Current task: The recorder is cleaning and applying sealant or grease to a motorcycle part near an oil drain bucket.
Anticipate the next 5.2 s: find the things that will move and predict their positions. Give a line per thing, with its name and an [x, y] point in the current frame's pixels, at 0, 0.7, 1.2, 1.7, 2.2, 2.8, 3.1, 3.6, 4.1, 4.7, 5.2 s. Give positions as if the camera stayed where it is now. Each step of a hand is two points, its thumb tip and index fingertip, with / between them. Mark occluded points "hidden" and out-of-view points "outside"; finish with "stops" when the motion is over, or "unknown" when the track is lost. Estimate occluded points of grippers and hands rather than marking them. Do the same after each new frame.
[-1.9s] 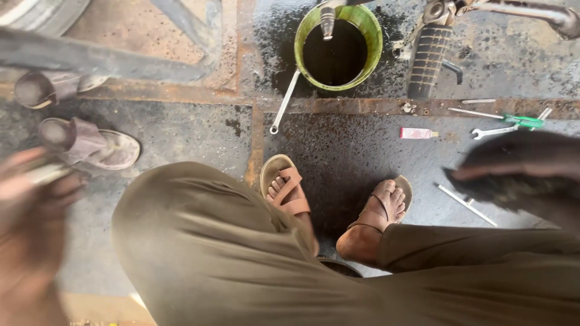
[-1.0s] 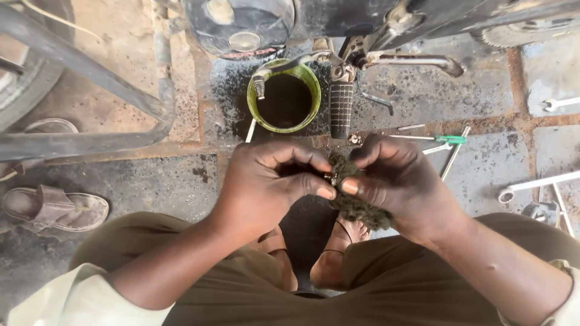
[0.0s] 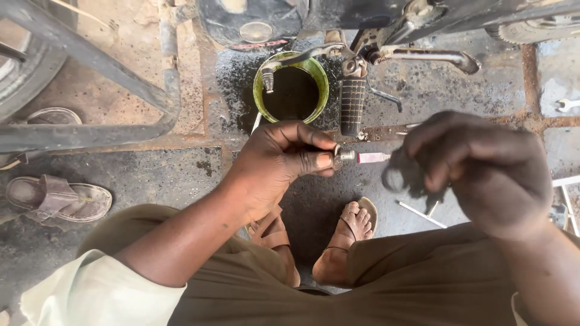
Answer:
silver drain bolt: [343, 156] [354, 154] [362, 156] [357, 168] [355, 163] [356, 171] [354, 169] [353, 170] [348, 158] [360, 168] [350, 163]
dark cotton waste rag: [412, 174] [402, 166] [400, 170] [397, 173] [397, 168] [396, 180] [395, 178] [400, 176] [396, 176] [402, 173] [395, 181]
left hand: [326, 159]/[328, 150] [342, 157]/[351, 127] [355, 174]/[365, 147] [353, 178]/[359, 163] [351, 177]/[357, 155] [350, 177]/[359, 161] [347, 179]/[358, 158] [347, 179]/[352, 154] [343, 168]/[348, 147] [355, 178]/[362, 155] [351, 179]/[354, 159]
right hand: [426, 171]/[428, 188] [404, 142]/[394, 135] [369, 174]/[370, 151] [366, 173]/[367, 165] [370, 168]/[370, 159] [363, 178]/[366, 167] [365, 177]/[370, 171] [375, 177]/[380, 170] [362, 170]/[359, 148] [374, 165]/[377, 152] [360, 177]/[366, 160]

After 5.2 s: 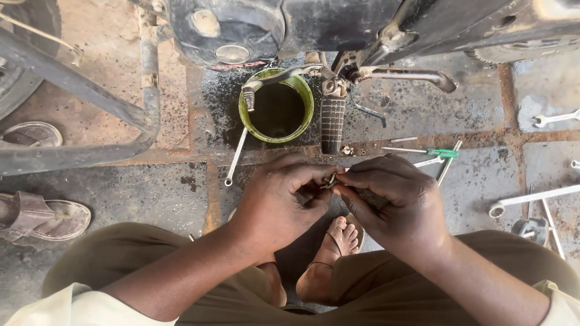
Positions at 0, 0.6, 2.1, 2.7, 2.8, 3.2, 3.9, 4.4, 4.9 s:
silver drain bolt: [329, 180] [332, 179] [338, 193] [336, 179] [329, 170] [326, 168] [334, 170] [336, 189] [338, 196]
dark cotton waste rag: [372, 197] [373, 190] [384, 195] [404, 172] [394, 178] [348, 207] [364, 201] [359, 208] [360, 218]
left hand: [331, 195]/[333, 176] [328, 194]/[332, 170] [342, 213]/[338, 188] [332, 199]/[337, 173] [325, 188]/[327, 161] [325, 184]/[328, 166] [331, 185]/[334, 161] [328, 188]/[329, 180] [330, 194]/[329, 192]
right hand: [339, 194]/[344, 177] [341, 193]/[342, 174] [353, 200]/[354, 189] [389, 146]/[383, 150] [377, 161]/[377, 160] [342, 192]/[336, 163] [350, 179]/[340, 167] [346, 187]/[342, 184] [347, 193]/[342, 191]

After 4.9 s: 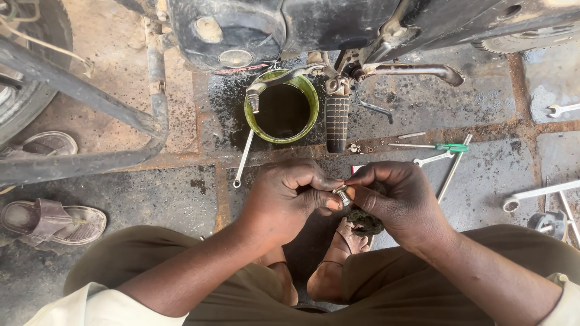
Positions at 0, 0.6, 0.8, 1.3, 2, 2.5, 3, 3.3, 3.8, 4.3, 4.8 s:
silver drain bolt: [343, 196] [337, 197] [344, 176] [342, 182] [342, 172] [343, 184] [346, 185] [350, 194] [343, 183] [345, 192] [344, 192]
dark cotton waste rag: [365, 217] [363, 215] [367, 201] [361, 210] [366, 202] [373, 204] [369, 213] [379, 214] [376, 204] [375, 218] [373, 203]
left hand: [334, 194]/[333, 192] [332, 198]/[332, 198] [348, 194]/[348, 165] [335, 197]/[347, 166] [343, 187]/[344, 167] [350, 203]/[342, 194] [347, 197]/[340, 190] [354, 209]/[349, 203] [347, 199]/[345, 183] [352, 210]/[340, 199] [350, 210]/[340, 202]
right hand: [351, 193]/[347, 190] [348, 199]/[345, 196] [356, 180]/[355, 175] [354, 183]/[352, 181] [356, 179]/[353, 177] [364, 176]/[364, 188] [356, 187]/[354, 185] [358, 190]/[368, 196] [359, 190]/[354, 183] [357, 192]/[355, 193] [357, 172]/[358, 191]

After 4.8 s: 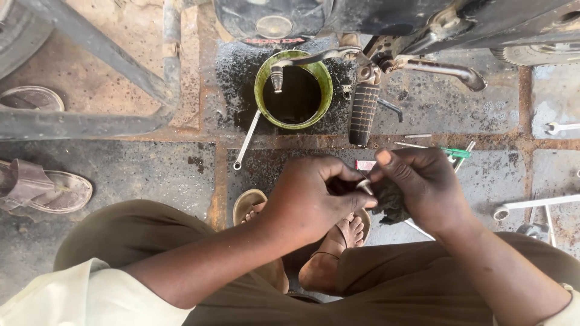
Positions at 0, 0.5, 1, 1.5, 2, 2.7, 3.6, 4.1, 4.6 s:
silver drain bolt: [365, 186] [354, 174] [358, 150] [358, 165] [358, 176] [345, 143] [373, 184] [370, 187] [363, 188]
dark cotton waste rag: [390, 199] [444, 153] [394, 175] [390, 189] [411, 185] hidden [393, 207] [393, 212] [385, 209]
left hand: [371, 205]/[360, 195] [358, 187]/[351, 172] [358, 169]/[359, 145] [359, 185]/[356, 161] [355, 187]/[352, 167] [336, 145]/[339, 133] [368, 193]/[367, 179] [366, 193]/[364, 187] [364, 196]/[360, 189]
right hand: [377, 165]/[375, 185] [448, 148]/[428, 135] [394, 170]/[382, 157] [381, 168]/[372, 157] [391, 166]/[387, 157] [386, 195]/[366, 185] [383, 181]/[382, 170] [380, 185]/[378, 176] [369, 186]/[367, 179]

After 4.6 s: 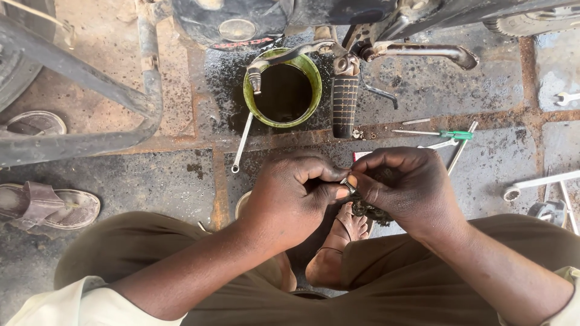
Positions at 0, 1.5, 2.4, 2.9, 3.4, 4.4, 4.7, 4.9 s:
silver drain bolt: [348, 185] [335, 176] hidden hidden hidden hidden hidden hidden
dark cotton waste rag: [372, 204] [372, 179] [323, 151] [311, 139] [310, 172] [308, 174] [310, 184] [308, 183]
left hand: [347, 192]/[343, 185] [343, 189]/[333, 172] [329, 137]/[336, 145] [304, 123]/[308, 135] [323, 190]/[330, 163] [335, 174]/[322, 151] [352, 208]/[341, 189] [354, 193]/[339, 190]
right hand: [355, 182]/[353, 175] [368, 180]/[365, 157] [377, 146]/[371, 146] [353, 176]/[353, 167] [397, 153]/[387, 156] [357, 189]/[346, 179] [371, 175]/[362, 179] [375, 174]/[367, 182]

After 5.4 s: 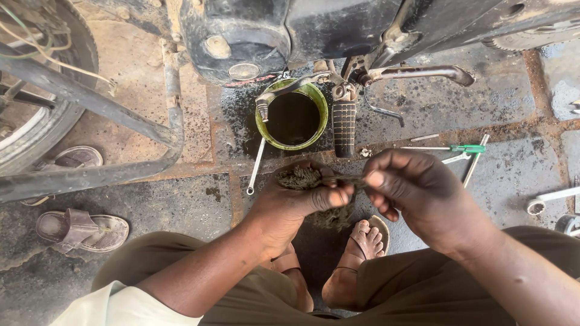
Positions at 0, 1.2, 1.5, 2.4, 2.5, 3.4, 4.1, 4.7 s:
dark cotton waste rag: [315, 192] [311, 195] [314, 197] [303, 210] [300, 197] hidden [370, 234] [347, 232]
left hand: [342, 195]/[333, 188] [342, 210]/[331, 191] [346, 216]/[333, 203] [334, 212]/[344, 213] [329, 202]/[338, 205] [346, 217]/[358, 178] [370, 219]/[373, 224] [354, 247]/[351, 222]
right hand: [378, 174]/[370, 183] [383, 162]/[375, 170] [399, 161]/[392, 178] [421, 204]/[399, 215] [420, 216]/[403, 234] [418, 190]/[393, 172] [473, 149]/[463, 150] [407, 191]/[365, 150]

